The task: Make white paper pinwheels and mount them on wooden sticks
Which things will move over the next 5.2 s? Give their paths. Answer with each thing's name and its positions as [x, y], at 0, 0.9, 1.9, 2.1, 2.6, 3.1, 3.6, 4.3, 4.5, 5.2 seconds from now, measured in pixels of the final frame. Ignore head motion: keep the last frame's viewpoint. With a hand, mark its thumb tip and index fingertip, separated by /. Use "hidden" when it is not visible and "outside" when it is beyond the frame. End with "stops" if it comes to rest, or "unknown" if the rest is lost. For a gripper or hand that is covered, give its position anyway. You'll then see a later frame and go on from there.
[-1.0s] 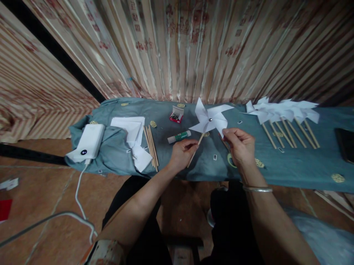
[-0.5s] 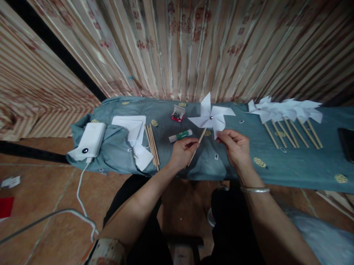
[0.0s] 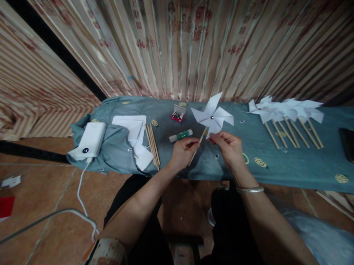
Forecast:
white paper pinwheel on a wooden stick: [212, 119] [209, 119] [210, 120] [210, 120] [211, 120] [209, 119] [214, 131] [210, 130] [209, 130] [208, 128]
left hand: [200, 145]/[202, 143] [198, 145]/[200, 143] [198, 146]/[201, 144] [199, 146]/[201, 144] [199, 146]/[201, 144] [200, 146]/[201, 144] [203, 156]/[202, 155] [196, 151]/[195, 151] stops
right hand: [209, 134]/[211, 141] [234, 127]/[232, 135] [213, 133]/[213, 141] [211, 134]/[211, 143] [208, 135]/[208, 143] [209, 135]/[207, 144] [220, 129]/[219, 131] [214, 129]/[211, 134] stops

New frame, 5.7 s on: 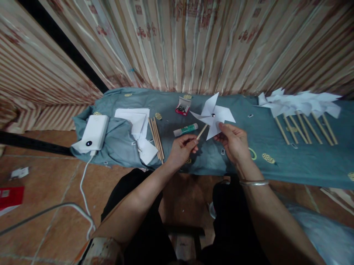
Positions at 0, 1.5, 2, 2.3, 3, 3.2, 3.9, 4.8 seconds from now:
right hand: [218, 123]/[219, 134] [217, 125]/[215, 133] [242, 118]/[240, 122] [230, 121]/[231, 125] [221, 124]/[221, 128] [219, 124]/[219, 129] [214, 126]/[214, 131] [213, 127]/[211, 132]

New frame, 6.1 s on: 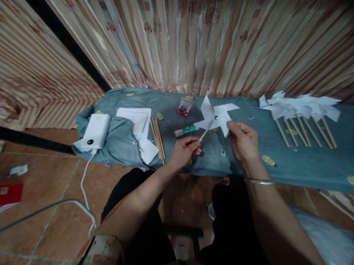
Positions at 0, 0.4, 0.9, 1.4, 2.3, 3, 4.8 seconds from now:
white paper pinwheel on a wooden stick: [216, 119] [214, 118] [212, 116] [213, 116] [217, 97] [238, 91] hidden
left hand: [203, 142]/[201, 141] [203, 141]/[200, 140] [202, 141]/[200, 140] [202, 140]/[201, 139] [213, 131]/[210, 130] [221, 129]/[218, 127] [228, 150]/[230, 148]
right hand: [226, 123]/[227, 128] [223, 124]/[224, 130] [220, 125]/[221, 130] [216, 126]/[218, 135] [208, 139]/[210, 143] [219, 140]/[219, 145] unknown

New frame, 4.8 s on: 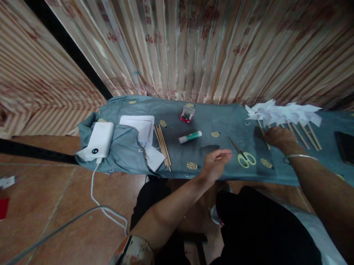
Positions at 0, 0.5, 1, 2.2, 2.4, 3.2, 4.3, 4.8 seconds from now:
white square paper sheet: [141, 125] [141, 125] [141, 125] [141, 125] [141, 125] [141, 125] [144, 131] [145, 132]
left hand: [232, 156]/[234, 153] [236, 164]/[238, 162] [251, 170]/[241, 172] unknown

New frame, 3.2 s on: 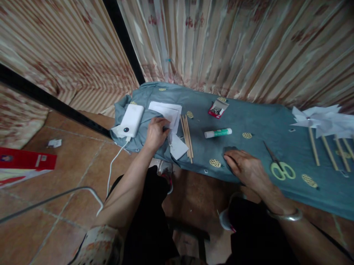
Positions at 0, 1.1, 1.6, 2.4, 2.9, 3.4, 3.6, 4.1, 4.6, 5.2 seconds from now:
white square paper sheet: [169, 115] [169, 117] [171, 119] [170, 117] [175, 118] [221, 139] [232, 154] [239, 158] [237, 155] [235, 155]
left hand: [169, 130]/[171, 124] [171, 127]/[171, 128] [174, 126]/[173, 132] [171, 126]/[173, 127] [171, 121]/[172, 122] [221, 149]/[220, 151] [237, 170]/[233, 171] [228, 161]/[232, 153] [224, 158]/[228, 153] [223, 159]/[228, 153]

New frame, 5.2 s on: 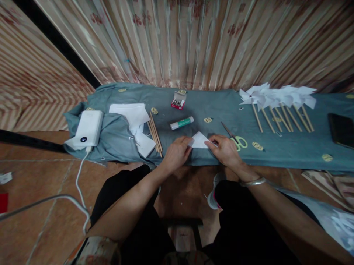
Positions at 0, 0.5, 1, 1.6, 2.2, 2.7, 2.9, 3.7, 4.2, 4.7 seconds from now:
left hand: [190, 148]/[193, 141] [187, 147]/[192, 141] [187, 147]/[194, 144] [194, 148]/[196, 143] [203, 166]/[205, 149] [202, 167]/[204, 150] [201, 168]/[204, 149] [195, 161]/[203, 150] [196, 161]/[204, 148] [197, 157]/[204, 147]

